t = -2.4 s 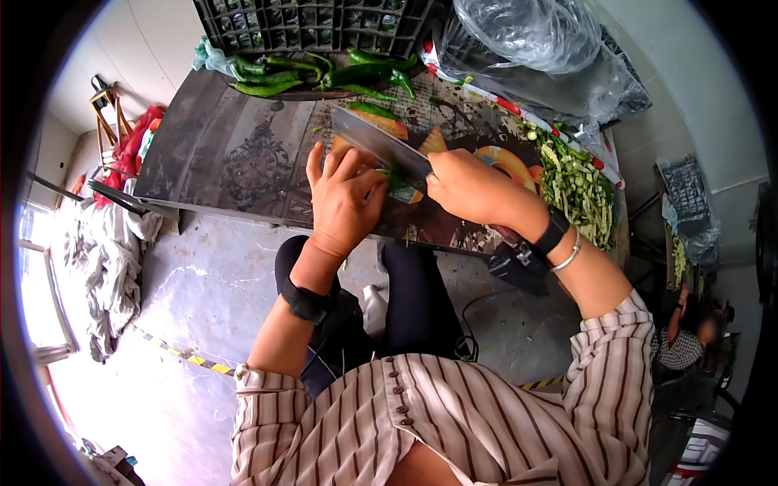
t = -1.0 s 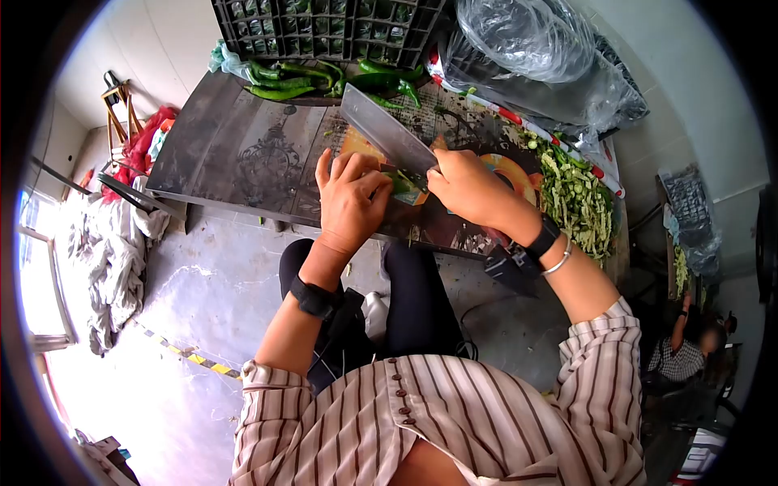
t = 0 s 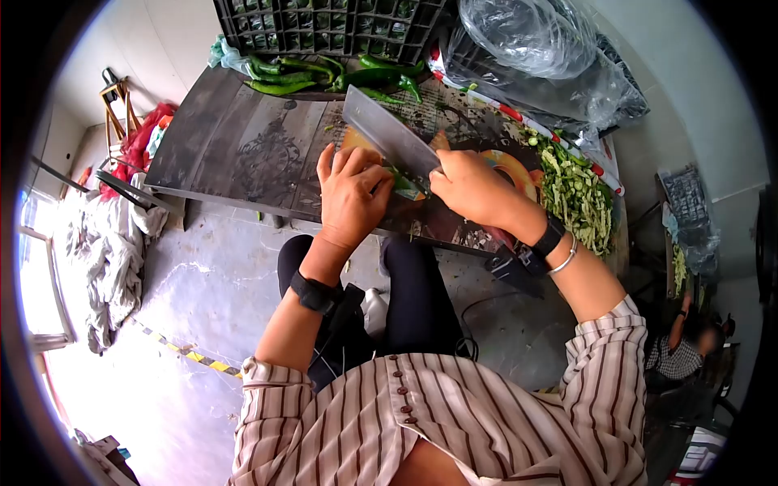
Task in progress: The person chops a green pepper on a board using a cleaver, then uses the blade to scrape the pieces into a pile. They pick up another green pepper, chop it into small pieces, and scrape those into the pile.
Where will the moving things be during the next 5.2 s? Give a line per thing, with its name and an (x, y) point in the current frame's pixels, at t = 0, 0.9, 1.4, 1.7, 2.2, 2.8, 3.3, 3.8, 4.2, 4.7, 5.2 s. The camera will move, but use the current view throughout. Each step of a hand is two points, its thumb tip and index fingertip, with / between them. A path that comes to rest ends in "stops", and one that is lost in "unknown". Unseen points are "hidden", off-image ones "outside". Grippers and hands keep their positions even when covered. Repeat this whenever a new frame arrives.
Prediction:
cleaver with red-brown handle: (396, 137) (392, 138) (391, 146) (391, 145) (385, 142) (385, 125) (391, 147) (379, 128) (389, 144) (379, 141) (361, 133)
sliced green pepper: (399, 181) (396, 183) (391, 179) (389, 179) (389, 180) stops
left hand: (388, 177)/(387, 173) (387, 177)/(386, 174) (373, 180)/(375, 168) (369, 176)/(370, 167) stops
right hand: (430, 170)/(444, 168) (425, 170)/(440, 170) (425, 173)/(439, 175) (426, 173)/(441, 175) (419, 171)/(432, 173) (414, 164)/(427, 162) (424, 175)/(438, 175) (410, 160)/(422, 162) (423, 172)/(439, 172) (417, 170)/(426, 173) (397, 166)/(403, 162)

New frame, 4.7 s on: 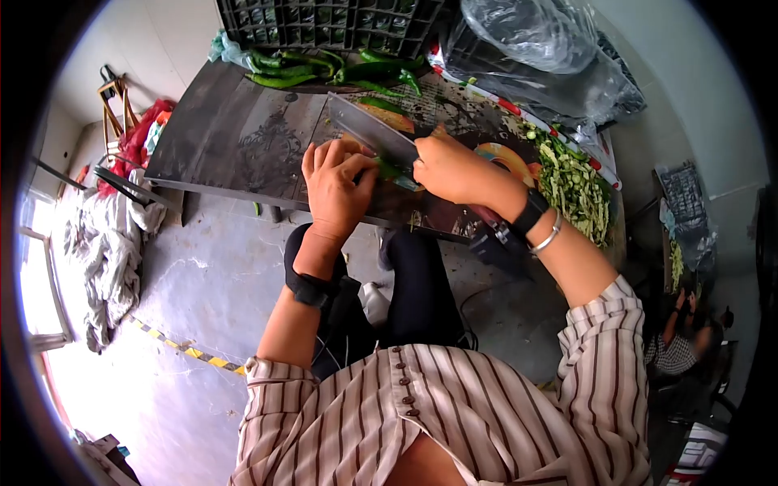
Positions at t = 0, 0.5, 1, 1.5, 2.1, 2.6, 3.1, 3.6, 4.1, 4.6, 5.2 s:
cleaver with red-brown handle: (381, 132) (363, 125) (389, 135) (386, 132) (361, 118) (380, 132) (376, 138) (370, 135) (372, 113) (372, 138) (365, 116)
right hand: (418, 162)/(427, 164) (398, 157)/(404, 154) (423, 166)/(430, 168) (422, 164)/(432, 168) (389, 141)/(403, 139) (414, 167)/(426, 169) (412, 165)/(427, 169) (409, 164)/(415, 171) (399, 139)/(403, 137) (408, 165)/(421, 167) (396, 145)/(401, 141)

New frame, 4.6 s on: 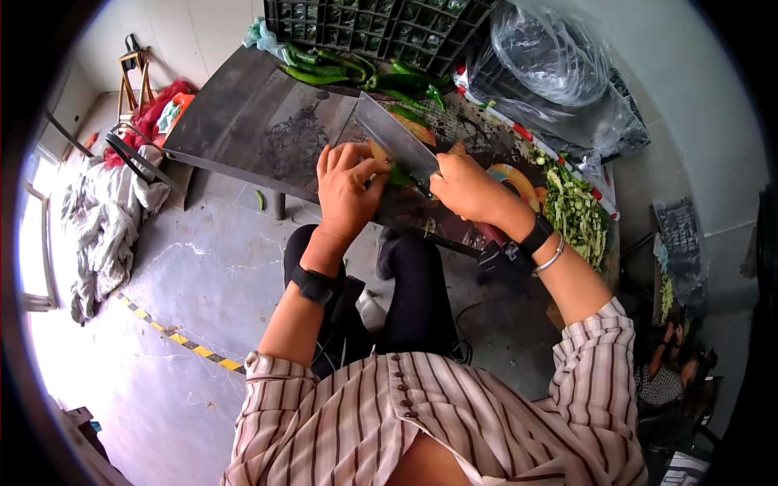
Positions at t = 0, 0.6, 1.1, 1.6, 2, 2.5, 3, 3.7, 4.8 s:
cleaver with red-brown handle: (401, 143) (396, 123) (398, 136) (395, 135) (384, 132) (392, 134) (388, 139) stops
right hand: (433, 173)/(442, 177) (421, 154)/(425, 151) (428, 170)/(437, 174) (421, 168)/(435, 179) (410, 165)/(422, 170) (424, 166)/(433, 171) (415, 165)/(430, 175) (418, 172)/(430, 178) (418, 172)/(430, 174)

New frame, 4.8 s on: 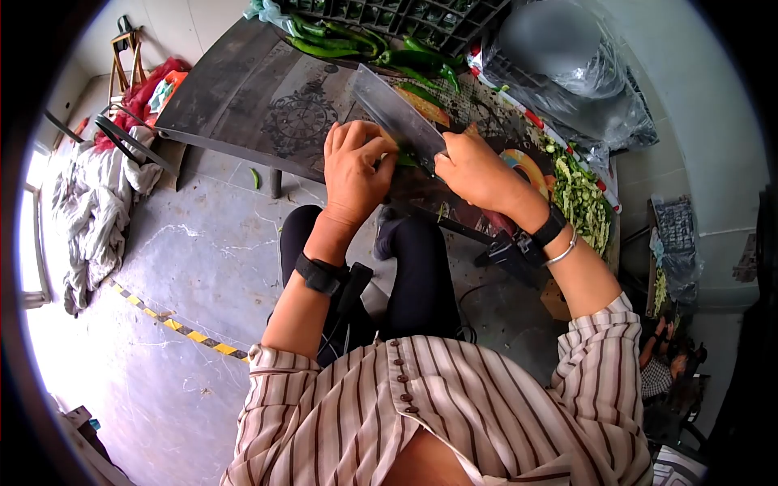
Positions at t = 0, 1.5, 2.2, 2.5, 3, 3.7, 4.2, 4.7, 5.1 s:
cleaver with red-brown handle: (405, 120) (379, 101) (399, 116) (399, 116) (378, 104) (397, 116) (393, 98) (397, 115) (375, 104)
right hand: (436, 155)/(448, 157) (410, 138)/(418, 141) (430, 153)/(440, 158) (432, 152)/(444, 164) (410, 139)/(420, 148) (430, 153)/(439, 158) (420, 136)/(431, 141) (428, 154)/(440, 161) (410, 156)/(417, 164)

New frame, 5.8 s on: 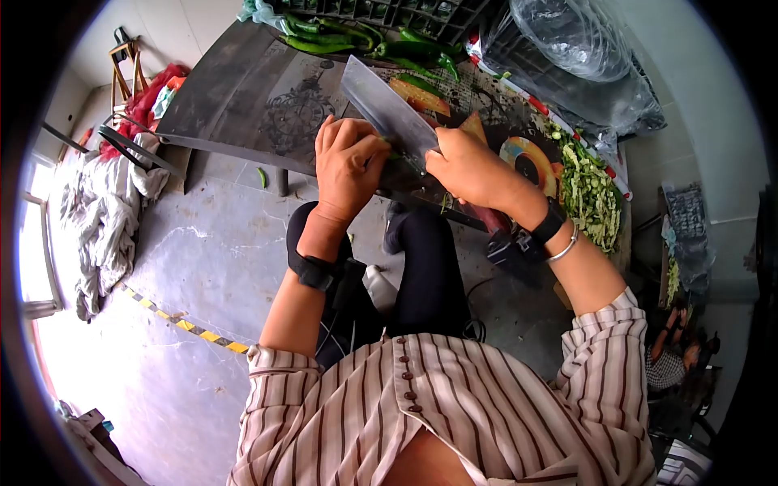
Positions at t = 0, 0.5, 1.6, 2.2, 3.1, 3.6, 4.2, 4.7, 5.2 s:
cleaver with red-brown handle: (394, 114) (386, 92) (383, 88) (387, 108) (511, 165) (506, 200) stops
sliced green pepper: (396, 156) (406, 154) (408, 152) (418, 149) (433, 145) stops
right hand: (428, 151)/(440, 156) (413, 128)/(423, 134) (412, 129)/(421, 135) (419, 145)/(435, 160) (511, 188)/(512, 194) (511, 226)/(510, 230) stops

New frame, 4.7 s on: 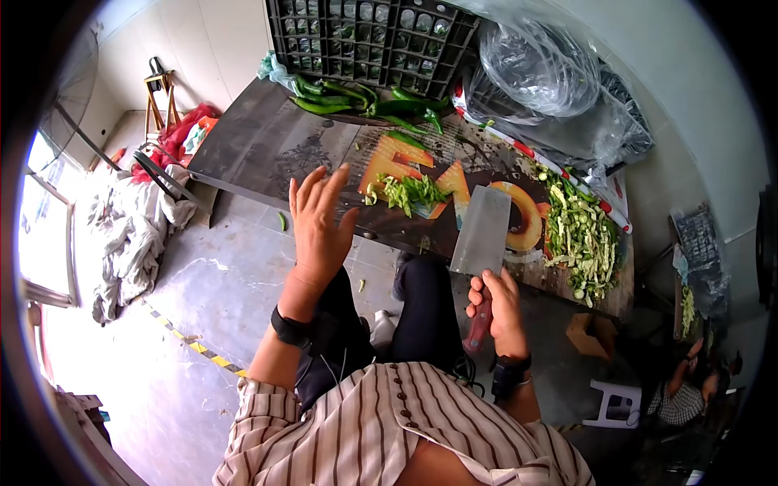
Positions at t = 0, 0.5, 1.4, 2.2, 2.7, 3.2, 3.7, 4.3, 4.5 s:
cleaver with red-brown handle: (481, 241) (481, 240) (481, 235) (438, 219) (428, 216) (431, 219) (429, 221) (432, 221) (442, 222)
sliced green pepper: (408, 192) (408, 192) (408, 192) (409, 192) (422, 190) (429, 192) (425, 194) (430, 194) (440, 195)
left hand: (354, 211)/(351, 164) (371, 232)/(378, 186) (350, 208)/(342, 174) (382, 198)/(386, 180) (401, 197)/(407, 179) (368, 183)/(380, 167) (384, 194)/(391, 182) (387, 175)/(386, 151) (338, 155)/(325, 121)
right hand: (486, 267)/(484, 270) (486, 268)/(483, 268) (489, 256)/(488, 260) (448, 238)/(450, 245) (437, 238)/(439, 245) (441, 240)/(444, 247) (437, 243)/(440, 250) (446, 243)/(446, 251) (455, 246)/(455, 253)

